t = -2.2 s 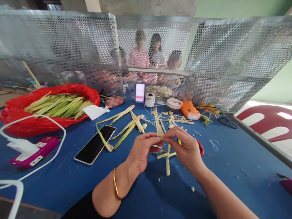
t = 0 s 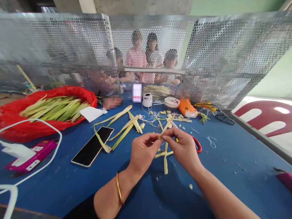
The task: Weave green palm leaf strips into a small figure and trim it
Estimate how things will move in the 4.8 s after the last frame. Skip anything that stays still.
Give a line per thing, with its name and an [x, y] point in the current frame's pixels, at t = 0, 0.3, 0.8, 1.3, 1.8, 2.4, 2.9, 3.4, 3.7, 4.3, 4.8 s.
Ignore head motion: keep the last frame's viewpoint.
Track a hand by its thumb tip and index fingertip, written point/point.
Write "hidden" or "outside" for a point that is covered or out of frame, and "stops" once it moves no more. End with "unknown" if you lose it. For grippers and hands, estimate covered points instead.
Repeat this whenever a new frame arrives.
folded palm leaf strip: [163, 131] [163, 131] [156, 131] [154, 132] [156, 131] [157, 131] [156, 131] [162, 132] [158, 131] [158, 131] [162, 132]
left hand: [163, 139]/[163, 137] [162, 139]/[162, 140] [158, 137]/[156, 138] [158, 136]/[156, 140] [158, 136]/[158, 140] [160, 134]/[160, 137] [160, 136]/[159, 137] [164, 139]/[163, 139] [160, 135]/[160, 138] [159, 136]/[159, 136] [162, 138]/[161, 138]
right hand: [163, 135]/[164, 138] [162, 136]/[164, 134] [161, 137]/[158, 140] [159, 139]/[158, 143] [160, 138]/[162, 137] [162, 136]/[165, 132] [162, 137]/[160, 140] [163, 137]/[165, 139] [162, 136]/[162, 139] [162, 137]/[162, 140] [163, 137]/[166, 133]

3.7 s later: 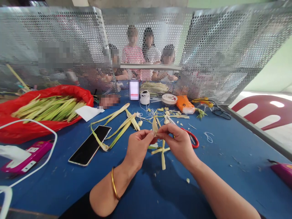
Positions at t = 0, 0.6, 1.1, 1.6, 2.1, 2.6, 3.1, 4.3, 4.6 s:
right hand: [159, 133]/[159, 136] [159, 134]/[159, 136] [159, 133]/[163, 129] [158, 134]/[157, 136] [159, 133]/[161, 136] [158, 133]/[158, 135] [159, 134]/[160, 136] [158, 132]/[158, 135] [158, 131]/[158, 134]

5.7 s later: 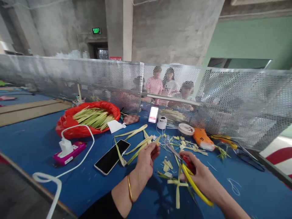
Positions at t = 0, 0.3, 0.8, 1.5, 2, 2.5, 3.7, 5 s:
folded palm leaf strip: [158, 141] [160, 142] [162, 146] [167, 152] [175, 159] [175, 159] [201, 147] [180, 159]
cross-shaped woven leaf figure: [178, 182] [178, 182] [178, 182] [178, 182] [178, 182] [178, 182] [174, 163] [176, 161]
red and yellow handled scissors: [182, 162] [180, 163] [179, 164] [188, 163] [193, 160] stops
left hand: [156, 142]/[156, 143] [159, 143]/[158, 144] [162, 148]/[161, 148] [167, 149]/[167, 153] [178, 158]/[176, 159] [177, 158]/[175, 157] [185, 171]/[180, 167] [181, 160]/[181, 161]
right hand: [179, 173]/[179, 155] [179, 174]/[177, 159] [179, 172]/[175, 160] [192, 167]/[189, 162] [176, 161]/[176, 161] [176, 161]/[176, 161] [203, 151]/[203, 152] [186, 160]/[183, 162]

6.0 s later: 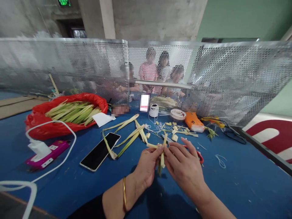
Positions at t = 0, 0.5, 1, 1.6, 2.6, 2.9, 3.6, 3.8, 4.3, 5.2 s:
folded palm leaf strip: [165, 141] [172, 143] [173, 145] [174, 148] [174, 147] [175, 147] [176, 148] [174, 149] [170, 149] [174, 150]
cross-shaped woven leaf figure: [162, 149] [166, 151] [166, 154] [167, 154] [166, 154] [166, 152] [167, 153] [164, 154] [164, 153] [165, 156]
left hand: [166, 145]/[168, 148] [168, 147]/[171, 152] [173, 154]/[173, 155] [172, 153]/[169, 152] [171, 151]/[165, 148] [171, 152]/[170, 154] [172, 153]/[172, 155] [171, 154]/[169, 158] [170, 154]/[167, 153] [171, 152]/[170, 156]
right hand: [166, 154]/[161, 150] [170, 147]/[172, 158] [168, 148]/[171, 151] [168, 148]/[171, 154] [167, 147]/[170, 153] [168, 147]/[171, 153] [168, 149]/[170, 153] [167, 149]/[169, 154] [168, 149]/[169, 151] [169, 150]/[170, 153]

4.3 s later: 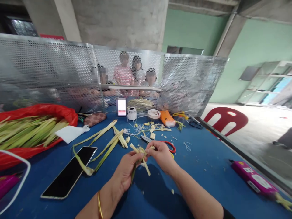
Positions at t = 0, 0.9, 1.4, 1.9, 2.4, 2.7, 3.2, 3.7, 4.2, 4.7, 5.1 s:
folded palm leaf strip: [147, 150] [150, 150] [144, 153] [142, 153] [143, 151] [145, 150] [145, 149] [143, 141] [141, 143] [137, 142] [141, 143]
cross-shaped woven leaf figure: [142, 155] [143, 158] [140, 157] [143, 159] [143, 160] [142, 158] [142, 157] [140, 148] [136, 152] [134, 150] [136, 152]
short white string: [188, 146] [188, 146] [188, 146] [188, 146] [188, 146] [183, 145] [175, 142] [164, 139] [146, 147] [144, 149] [143, 151]
left hand: [147, 154]/[145, 154] [148, 153]/[148, 156] [147, 154]/[145, 158] [148, 156]/[148, 158] [149, 158]/[148, 164] [148, 155]/[146, 159] [148, 152]/[148, 160] [145, 146]/[146, 143] [141, 148]/[140, 149] [139, 145]/[137, 147] [141, 148]/[140, 150]
right hand: [146, 150]/[147, 151] [147, 151]/[148, 153] [150, 151]/[144, 155] [149, 151]/[148, 158] [150, 155]/[148, 159] [164, 143]/[161, 139] [184, 141]/[186, 146] [166, 136]/[169, 139] [151, 148]/[151, 148] [178, 133]/[176, 133] [143, 150]/[142, 153]

